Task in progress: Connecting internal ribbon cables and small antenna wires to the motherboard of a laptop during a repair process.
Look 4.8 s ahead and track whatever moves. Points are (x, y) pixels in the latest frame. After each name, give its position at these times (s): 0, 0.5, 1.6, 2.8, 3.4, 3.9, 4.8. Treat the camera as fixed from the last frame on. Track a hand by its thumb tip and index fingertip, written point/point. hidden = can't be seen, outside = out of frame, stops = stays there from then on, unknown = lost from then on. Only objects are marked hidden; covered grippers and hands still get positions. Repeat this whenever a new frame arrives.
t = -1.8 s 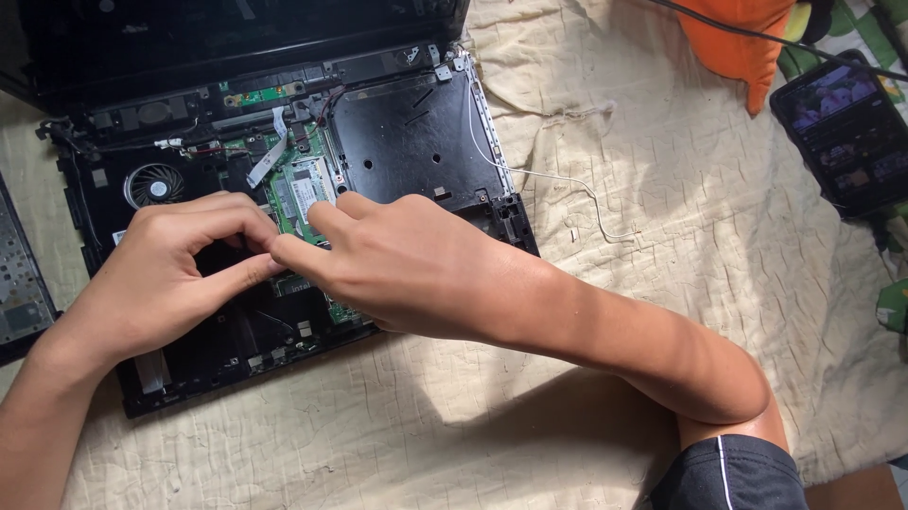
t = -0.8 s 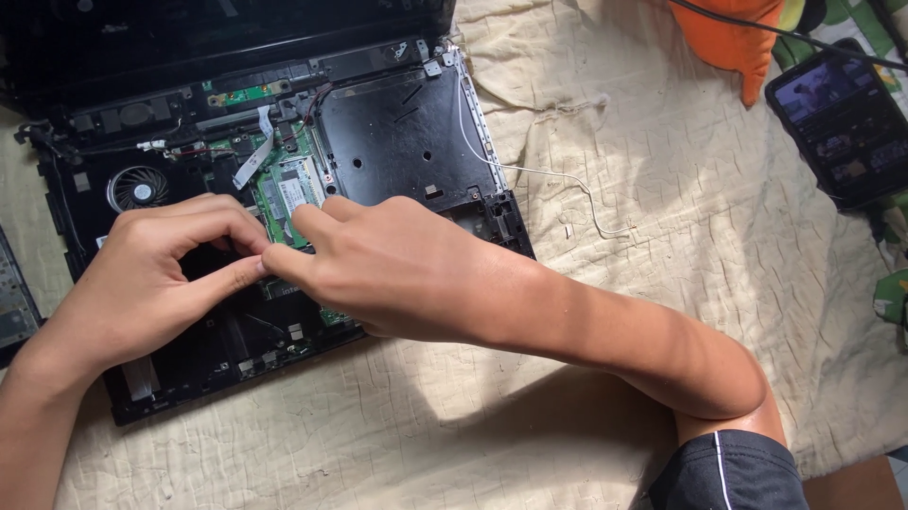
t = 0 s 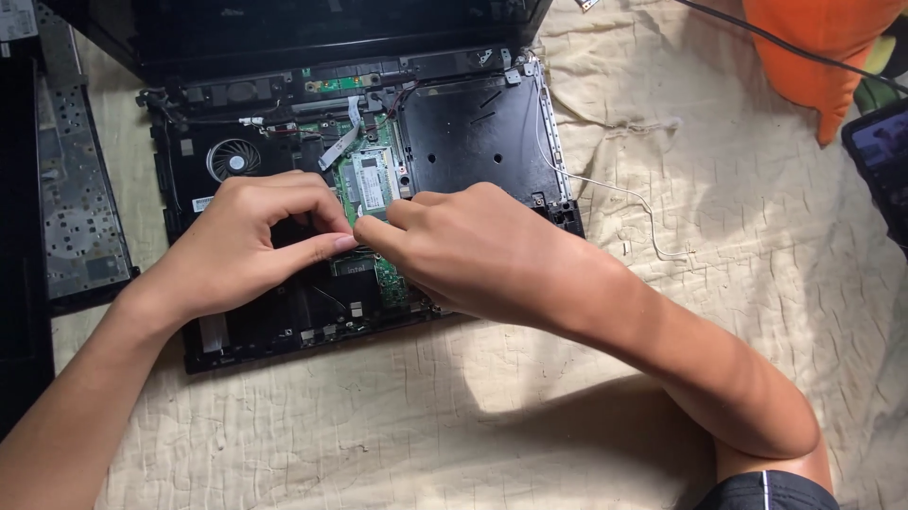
left hand: (347, 241)/(340, 242) (349, 245)/(342, 247) (333, 249)/(350, 241) (338, 252)/(349, 245) (333, 254)/(351, 245) (328, 259)/(345, 248) (325, 262)/(335, 250)
right hand: (415, 250)/(394, 233) (402, 248)/(387, 234) (382, 253)/(371, 239) (374, 257)/(366, 245) (373, 258)/(369, 248) (377, 251)/(383, 248) (378, 259)/(392, 250)

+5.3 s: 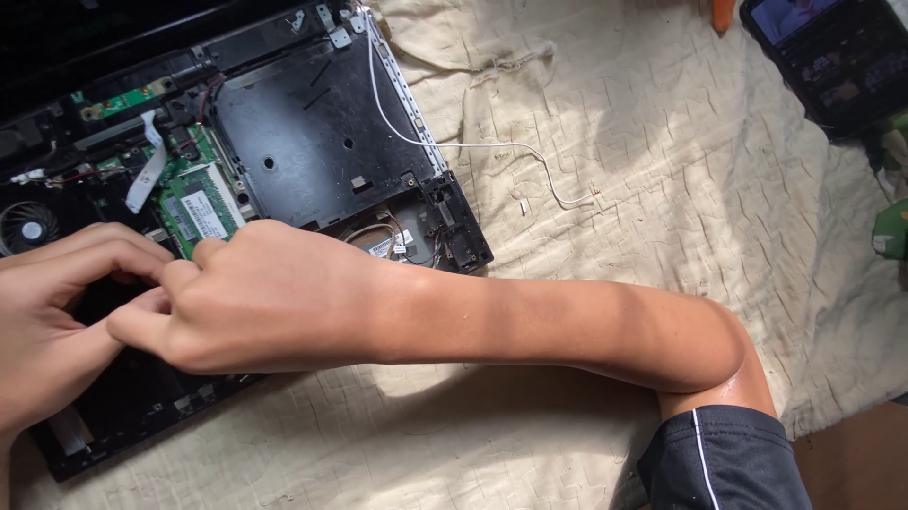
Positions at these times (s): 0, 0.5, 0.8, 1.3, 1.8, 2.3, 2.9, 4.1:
right hand: (181, 311)/(180, 300) (198, 302)/(150, 293) (213, 301)/(150, 296) (180, 312)/(141, 287) (225, 303)/(141, 284) (153, 326)/(151, 312) (169, 354)/(170, 332) (238, 344)/(187, 334)

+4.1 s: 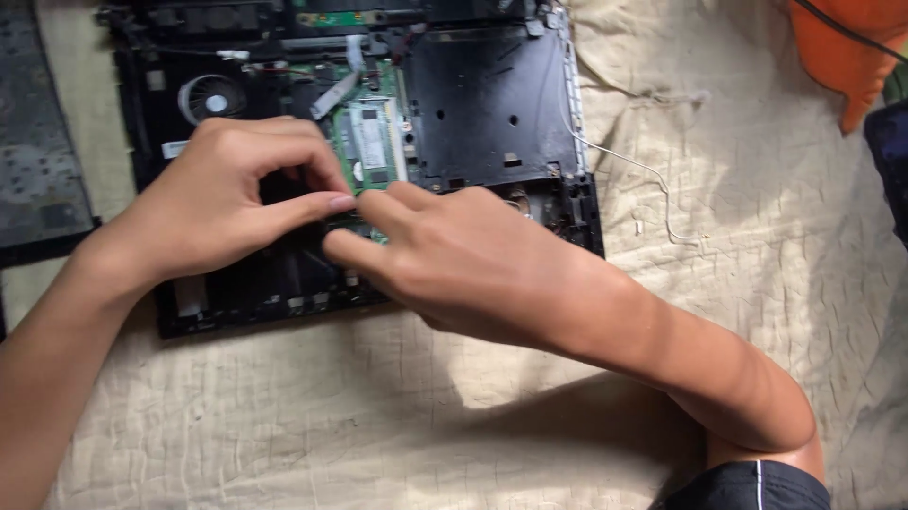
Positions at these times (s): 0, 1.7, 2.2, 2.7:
left hand: (338, 199)/(336, 196) (321, 201)/(313, 202) (332, 209)/(321, 213) (339, 195)/(328, 197)
right hand: (395, 260)/(365, 236) (731, 173)/(727, 189) unknown

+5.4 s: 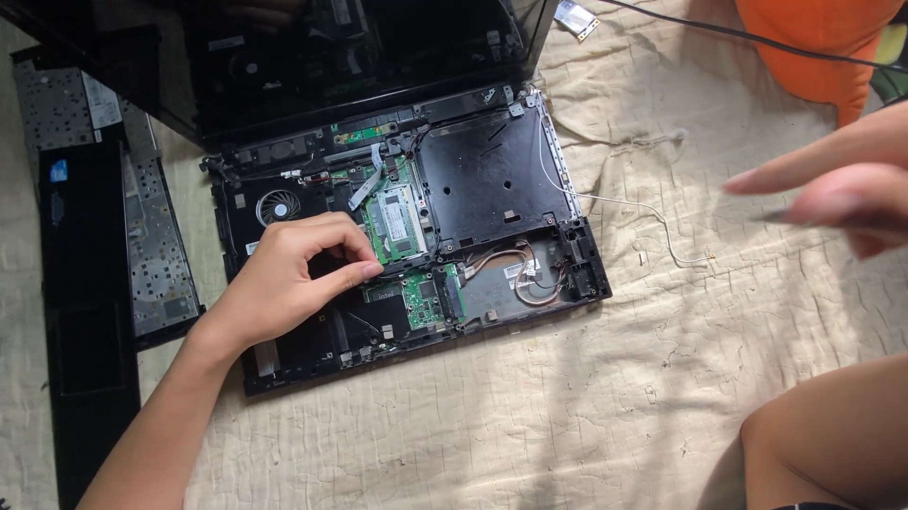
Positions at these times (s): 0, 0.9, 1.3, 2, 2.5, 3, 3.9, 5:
short white ribbon cable: (780, 217) (438, 289) (434, 288) (434, 285) (438, 289) stops
left hand: (375, 270)/(376, 271) (359, 271)/(357, 275) (357, 272)/(356, 277) (361, 270)/(366, 274) stops
right hand: (760, 212)/(721, 204) (411, 302)/(401, 299) (413, 291)/(399, 290) (417, 292)/(406, 290) (421, 294)/(412, 293) (424, 303)/(416, 297) (426, 302)/(419, 294) (428, 298)/(421, 290)

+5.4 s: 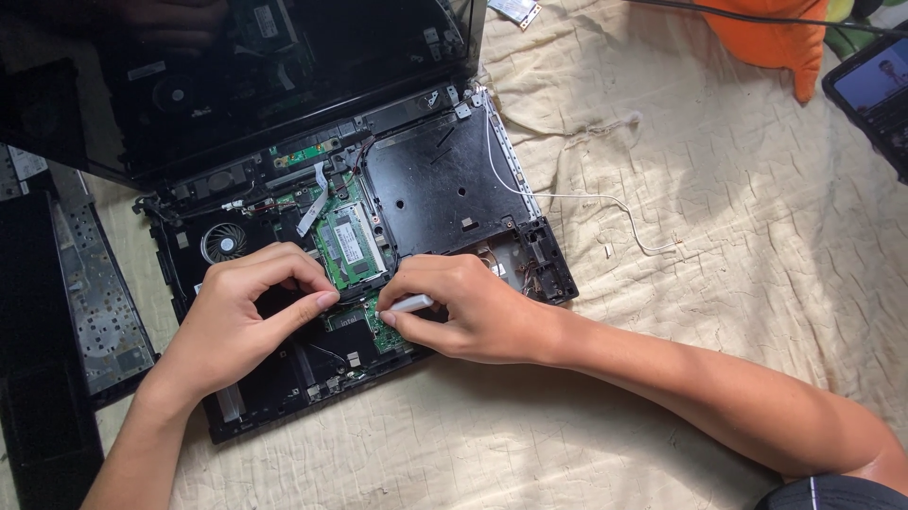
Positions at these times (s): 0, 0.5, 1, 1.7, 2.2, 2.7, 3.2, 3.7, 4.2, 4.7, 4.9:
short white ribbon cable: (410, 305) (410, 304) (412, 306) (411, 311) (407, 308) (401, 315) (402, 315) (403, 322) (403, 328) (398, 315) (390, 320)
left hand: (330, 303)/(331, 300) (330, 303)/(331, 300) (331, 303)/(332, 300) (330, 299)/(336, 302) (329, 300)/(330, 304) (318, 303)/(315, 306) stops
right hand: (398, 319)/(389, 313) (397, 319)/(390, 312) (397, 319)/(390, 315) (392, 322)/(383, 323) (391, 320)/(377, 320) (379, 324)/(364, 325) (381, 323)/(373, 331) (379, 328)/(371, 336) (377, 330)/(375, 342) (371, 317)/(360, 326) (367, 318)/(349, 323)

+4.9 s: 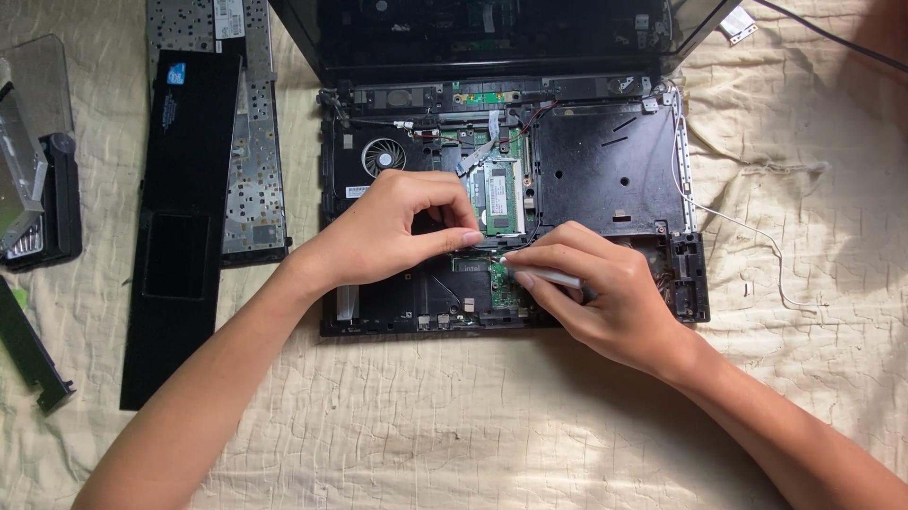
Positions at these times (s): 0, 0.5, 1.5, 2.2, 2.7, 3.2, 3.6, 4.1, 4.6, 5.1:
short white ribbon cable: (553, 276) (549, 280) (538, 285) (492, 259) (491, 258) (490, 265) (498, 272) (491, 265) stops
left hand: (475, 238)/(470, 240) (474, 236)/(471, 240) (461, 224)/(478, 224) stops
right hand: (529, 268)/(512, 267) (526, 272)/(512, 273) (516, 278)/(498, 267) (516, 275)/(495, 262) (519, 275)/(496, 265) (518, 279)/(493, 271) (519, 280)/(500, 278) (518, 276)/(502, 275) (521, 271)/(506, 268) (523, 269)/(504, 262)

